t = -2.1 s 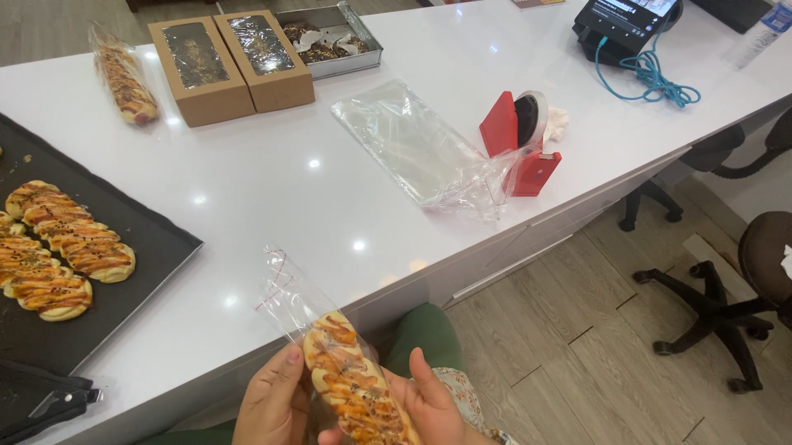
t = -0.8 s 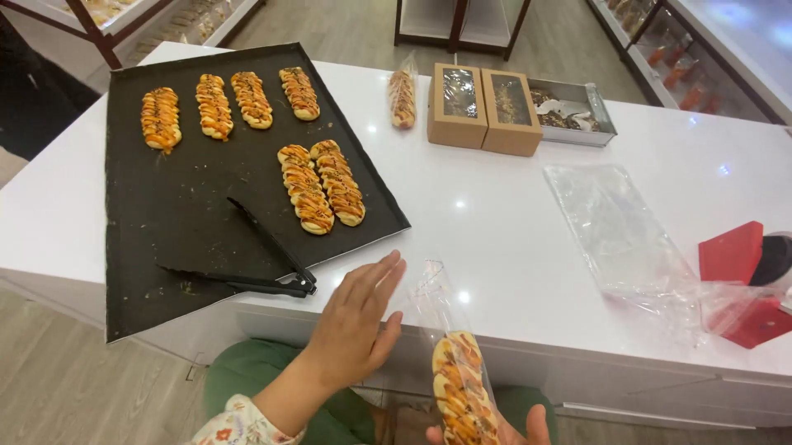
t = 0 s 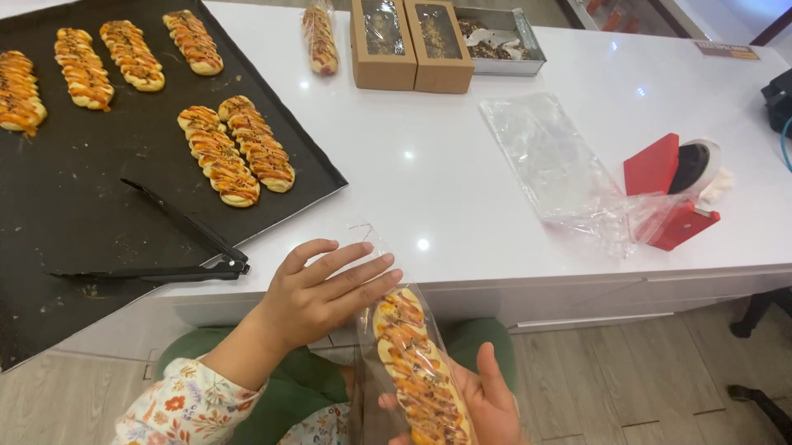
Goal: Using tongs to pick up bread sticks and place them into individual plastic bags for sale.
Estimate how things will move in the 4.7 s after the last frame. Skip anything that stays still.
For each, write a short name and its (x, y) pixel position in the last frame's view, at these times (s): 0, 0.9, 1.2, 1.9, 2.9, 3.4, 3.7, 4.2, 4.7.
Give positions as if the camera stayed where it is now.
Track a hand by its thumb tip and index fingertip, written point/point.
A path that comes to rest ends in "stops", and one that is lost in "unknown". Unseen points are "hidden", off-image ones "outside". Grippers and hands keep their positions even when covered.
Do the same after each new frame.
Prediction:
bread stick in clear plastic bag: (418, 373) (415, 370) (405, 364) (396, 373) (403, 361) (403, 340) (411, 345) (410, 348) (419, 359)
left hand: (381, 288)/(397, 277) (348, 327)/(404, 318) (339, 338)/(385, 310) (336, 335)/(382, 312) (339, 332)/(396, 316) (334, 297)/(393, 270) (337, 325)/(388, 285) (340, 329)/(388, 292) (370, 300)/(387, 283)
right hand: (486, 344)/(400, 338) (467, 345)/(403, 331) (467, 337)/(408, 314) (446, 271)/(445, 281) (482, 234)/(463, 238) (453, 390)/(449, 307) (494, 383)/(431, 303) (491, 340)/(415, 309) (488, 343)/(417, 320)

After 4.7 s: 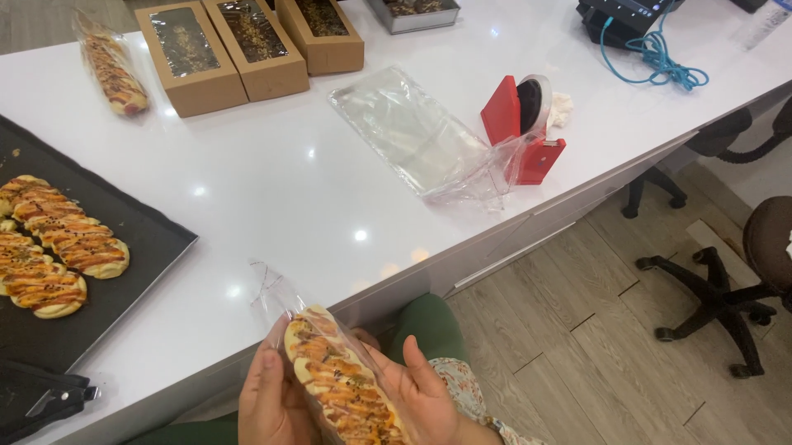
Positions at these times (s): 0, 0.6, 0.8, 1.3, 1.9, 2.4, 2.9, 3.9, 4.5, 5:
bread stick in clear plastic bag: (346, 384) (360, 397) (356, 398) (353, 420) (361, 416) (354, 422) (354, 431) (344, 416) (341, 417) (340, 411)
left hand: (268, 351)/(289, 319) (277, 333)/(247, 298) (265, 334)/(232, 298) (260, 306)/(232, 252) (215, 338)/(238, 297) (290, 347)/(296, 333) (269, 368)/(274, 368) (261, 382)/(301, 343) (288, 386)/(307, 347) (244, 380)/(295, 369)
right hand: (409, 337)/(337, 341) (418, 346)/(349, 349) (411, 348)/(338, 353) (411, 363)/(340, 379) (422, 362)/(354, 372) (419, 367)/(348, 379) (418, 368)/(344, 385) (413, 368)/(336, 393) (403, 364)/(334, 387) (395, 361)/(329, 381)

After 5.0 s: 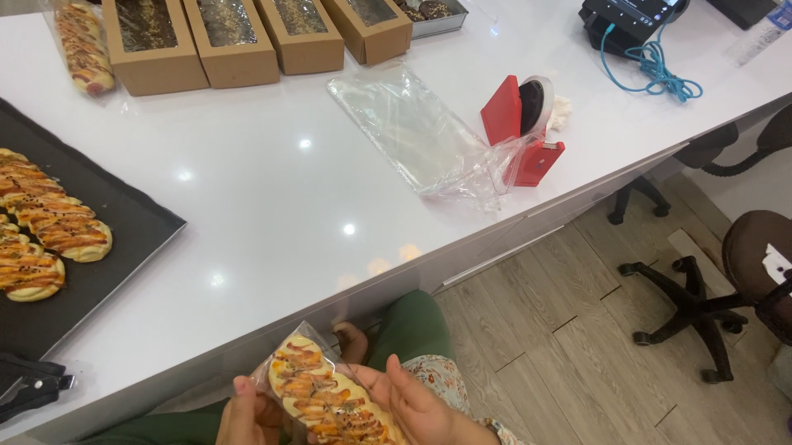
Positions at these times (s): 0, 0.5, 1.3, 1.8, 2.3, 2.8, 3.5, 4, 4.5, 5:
bread stick in clear plastic bag: (332, 400) (334, 394) (331, 403) (327, 392) (342, 381) (349, 384) (339, 355) (337, 325) (305, 328) (190, 405)
left hand: (235, 367)/(286, 358) (241, 375)/(290, 351) (285, 383)/(305, 351) (275, 377)/(318, 342) (273, 379)/(316, 323) (269, 378)/(320, 324) (255, 345)/(308, 305) (274, 329)/(315, 305) (238, 326)/(284, 314) outside/(154, 423)
right hand: (389, 353)/(322, 371) (381, 346)/(328, 356) (365, 322)/(345, 330) (357, 307)/(330, 313) (389, 321)/(320, 329) (386, 328)/(334, 344) (389, 311)/(339, 318) (408, 298)/(364, 309) (507, 238)/(504, 231) (442, 200)/(435, 191)

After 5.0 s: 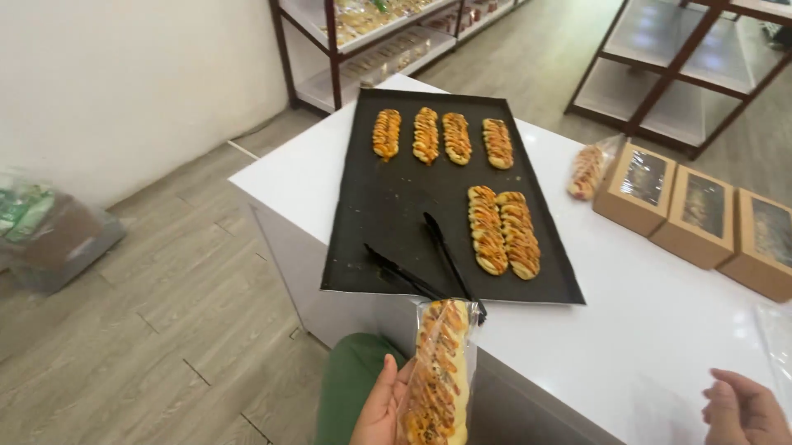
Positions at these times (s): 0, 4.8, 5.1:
bread stick in clear plastic bag: (439, 375) outside outside
left hand: (387, 348)/(403, 367) (548, 386)/(612, 418) (553, 389)/(619, 424)
right hand: (716, 386)/(708, 373) outside outside

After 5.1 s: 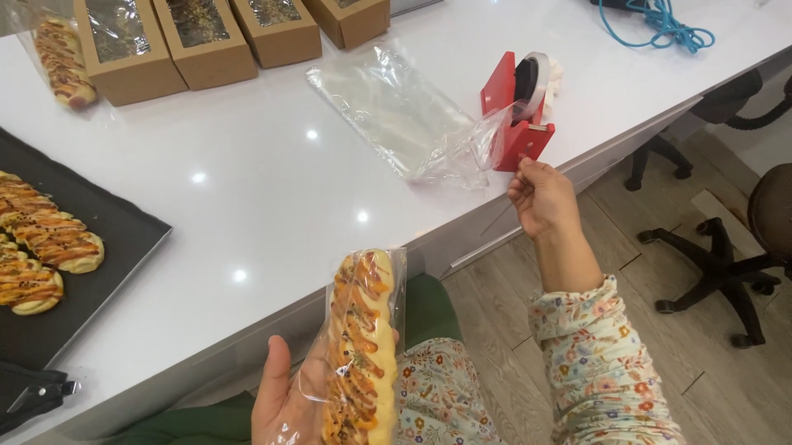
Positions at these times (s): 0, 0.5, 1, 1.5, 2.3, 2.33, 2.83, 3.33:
bread stick in clear plastic bag: (361, 350) (378, 363) (372, 362) (378, 367) (374, 371) (374, 371) (374, 372) (361, 363)
left hand: (274, 340)/(357, 305) (286, 342)/(382, 317) (280, 345)/(373, 325) (300, 345)/(380, 337) (297, 349)/(375, 338) (297, 349)/(375, 337) (297, 352)/(372, 345) (289, 347)/(362, 333)
right hand: (524, 160)/(526, 168) (411, 314)/(385, 318) (403, 323)/(362, 318) (401, 336)/(353, 321) (394, 370)/(373, 360) (394, 372)/(370, 355) (391, 360)/(351, 324) (366, 350)/(353, 338)

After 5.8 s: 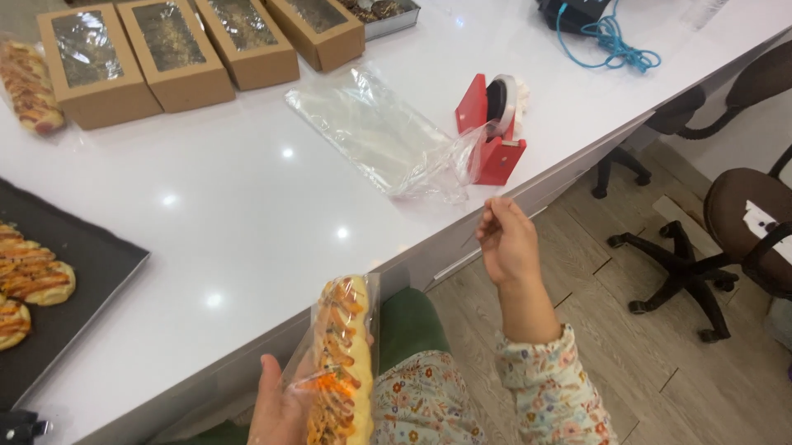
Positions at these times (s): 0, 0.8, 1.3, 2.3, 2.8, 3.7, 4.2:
bread stick in clear plastic bag: (342, 367) (371, 382) (375, 389) (380, 376) (375, 373) (361, 371) (325, 355)
left hand: (265, 355)/(340, 338) (288, 362)/(369, 345) (297, 364)/(374, 352) (306, 355)/(378, 355) (300, 355)/(367, 352) (278, 360)/(354, 349) (233, 351)/(324, 319)
right hand: (492, 200)/(486, 206) (392, 343)/(348, 353) (392, 362)/(351, 354) (393, 385)/(357, 381) (360, 380)/(332, 391) (351, 391)/(335, 362) (359, 347)/(362, 363)

